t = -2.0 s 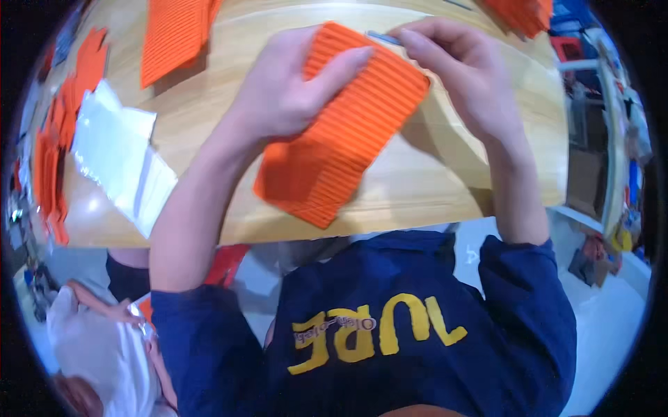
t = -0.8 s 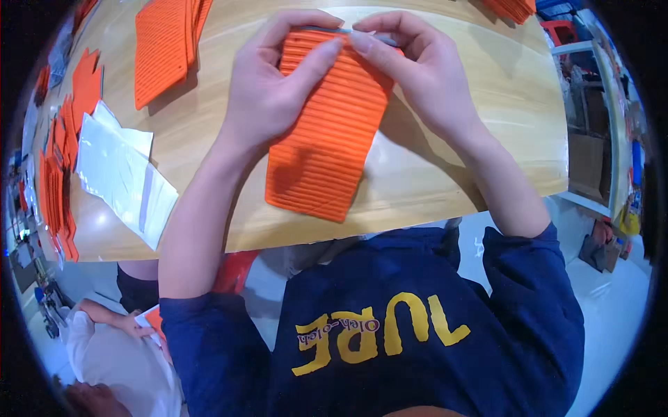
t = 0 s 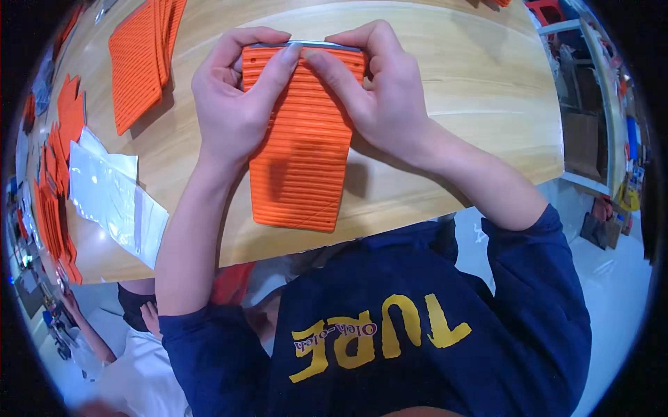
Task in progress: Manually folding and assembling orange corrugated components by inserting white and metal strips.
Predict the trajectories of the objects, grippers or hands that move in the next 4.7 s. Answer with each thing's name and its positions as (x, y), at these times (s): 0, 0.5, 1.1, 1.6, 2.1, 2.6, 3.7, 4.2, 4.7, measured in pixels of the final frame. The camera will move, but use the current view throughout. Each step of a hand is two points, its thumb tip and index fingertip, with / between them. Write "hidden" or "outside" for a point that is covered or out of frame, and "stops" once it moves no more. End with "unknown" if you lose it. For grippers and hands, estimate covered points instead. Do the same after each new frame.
orange ribbed sheet: (303, 138) (299, 129) (346, 203) (368, 268) (367, 273) (371, 272) (370, 274) (370, 274) (362, 273)
thin gray metal strip: (307, 44) (299, 35) (344, 95) (358, 209) (355, 218) (359, 219) (362, 224) (360, 226) (350, 219)
left hand: (292, 59)/(288, 41) (284, 51)/(280, 36) (335, 114)/(302, 89) (346, 218)/(333, 204) (351, 236)/(351, 225) (350, 233)/(352, 225) (344, 243)/(355, 231) (340, 240)/(353, 232) (332, 240)/(336, 228)
right hand: (317, 65)/(339, 51) (310, 61)/(322, 47) (367, 120)/(395, 85) (381, 231)/(372, 218) (386, 228)/(366, 232) (389, 229)/(373, 239) (390, 231)/(370, 237) (391, 231)/(374, 239) (381, 234)/(358, 232)

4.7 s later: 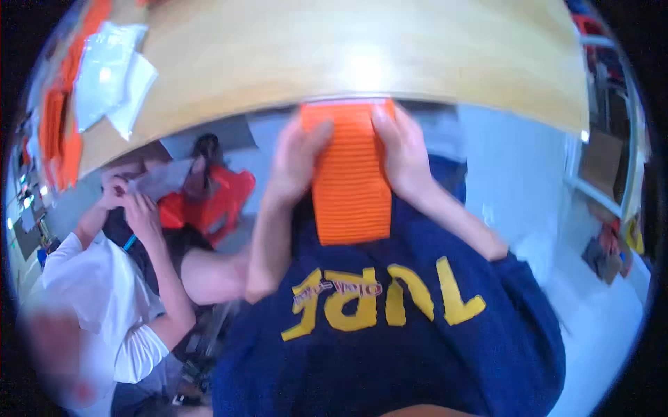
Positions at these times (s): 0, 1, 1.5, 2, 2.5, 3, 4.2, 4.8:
orange ribbed sheet: (352, 172) outside stops
thin gray metal strip: (348, 101) hidden hidden hidden hidden hidden outside outside
left hand: (324, 126)/(332, 120) outside outside outside outside outside outside outside
right hand: (378, 113)/(354, 113) outside outside unknown

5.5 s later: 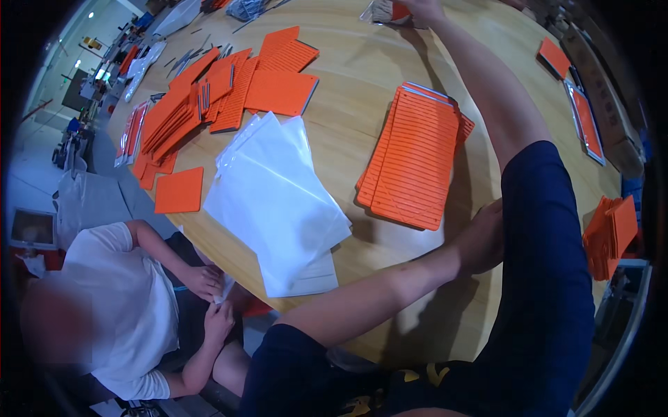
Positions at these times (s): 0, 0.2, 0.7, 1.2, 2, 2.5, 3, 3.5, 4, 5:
orange ribbed sheet: (400, 10) (386, 18) (469, 49) (506, 203) (483, 289) (479, 304) (477, 301) (477, 305) (479, 307) (475, 318)
thin gray metal strip: (557, 245) (557, 245) (557, 245) (557, 245) (560, 269) (551, 286) (553, 290) (552, 288) (553, 283) (530, 289)
left hand: (513, 236)/(531, 213) (507, 226)/(522, 204) (503, 215)/(505, 194) (509, 218)/(506, 186) (510, 271)/(504, 265) (512, 280)/(505, 277) (511, 278)/(503, 275) (509, 287)/(500, 283) (512, 290)/(504, 286) (511, 307)/(508, 294)
right hand: (394, 22)/(391, 1) (385, 28)/(384, 0) (514, 45)/(467, 39) (529, 269)/(502, 257) (558, 284)/(563, 270) (547, 298)/(551, 288) (545, 297)/(552, 293) (547, 294)/(554, 289) (555, 294)/(561, 295) (533, 299)/(532, 288)

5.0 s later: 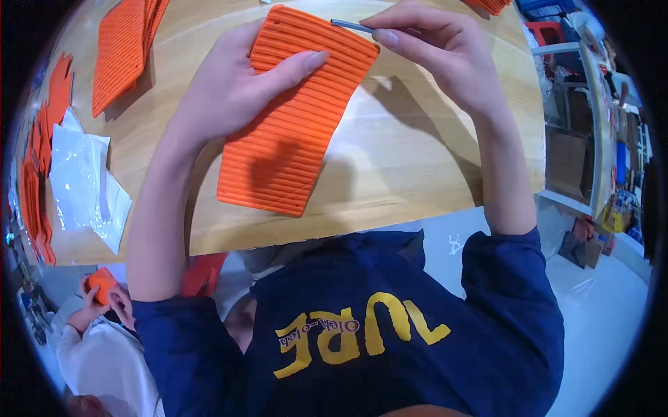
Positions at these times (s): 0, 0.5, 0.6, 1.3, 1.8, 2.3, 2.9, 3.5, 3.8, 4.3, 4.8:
orange ribbed sheet: (289, 113) (282, 120) (281, 122) (294, 125) (286, 126) (112, 3) hidden hidden outside (311, 96) (316, 107)
thin gray metal strip: (365, 29) (351, 51) (350, 46) (346, 41) (353, 37) (377, 26) (375, 31) (359, 25) (391, 6) outside (379, 24)
right hand: (376, 35)/(359, 22) (354, 57)/(342, 51) (349, 50)/(339, 49) (343, 43)/(333, 43) (357, 36)/(348, 38) (393, 29)/(387, 29) (383, 48)/(379, 40) (370, 38)/(367, 32) (401, 19)/(393, 19) (409, 1)/outside (382, 23)/(369, 26)

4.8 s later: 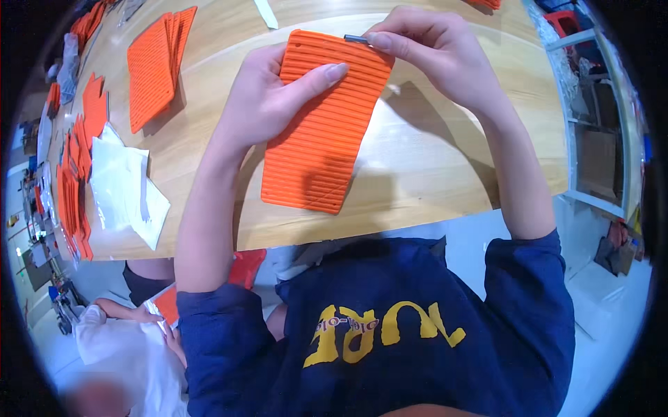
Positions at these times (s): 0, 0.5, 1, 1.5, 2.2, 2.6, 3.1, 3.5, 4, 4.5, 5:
orange ribbed sheet: (319, 123) (321, 132) (326, 140) (327, 143) (323, 136) (320, 135) (321, 137) (321, 125) (314, 132) (309, 134) (309, 134)
thin gray metal strip: (367, 41) (359, 52) (354, 55) (348, 59) (356, 52) (354, 53) (354, 55) (347, 39) (341, 45) (337, 46) (334, 49)
left hand: (337, 73)/(337, 67) (346, 88)/(344, 82) (354, 97)/(351, 94) (359, 104)/(354, 103) (352, 88)/(349, 85) (350, 87)/(350, 83) (349, 93)/(352, 87) (343, 79)/(342, 76) (329, 82)/(333, 69) (329, 86)/(332, 71) (335, 86)/(334, 78)
right hand: (372, 39)/(362, 43) (363, 54)/(357, 60) unknown

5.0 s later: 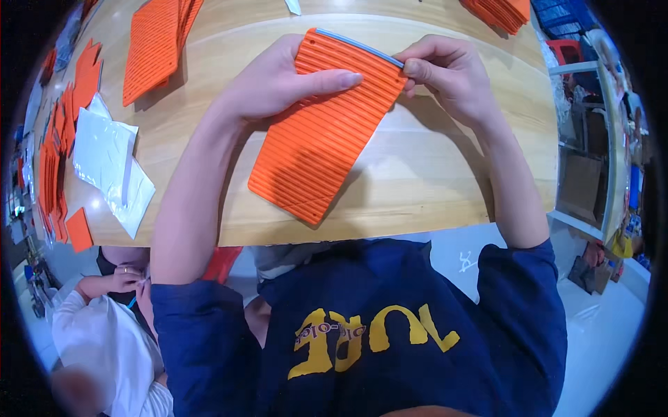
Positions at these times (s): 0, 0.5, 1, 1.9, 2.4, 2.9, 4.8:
orange ribbed sheet: (323, 127) (330, 115) (362, 121) (371, 124) (356, 132) (356, 70) (186, 8)
white paper strip: (293, 6) (293, 6) (293, 6) (293, 6) (293, 6) (293, 6) outside
thin gray metal strip: (362, 45) (360, 28) (368, 29) (383, 43) (369, 40) outside outside
left hand: (360, 82)/(355, 74) (361, 44)/outside (371, 59)/(346, 24) (379, 69)/(350, 33) (375, 62)/(344, 33) (354, 31)/(361, 29) (332, 31)/outside
right hand: (402, 67)/(390, 63) (396, 52)/(384, 43) (386, 54)/(398, 27) (394, 64)/(412, 41) (393, 62)/(405, 46) (391, 35)/(384, 16) outside

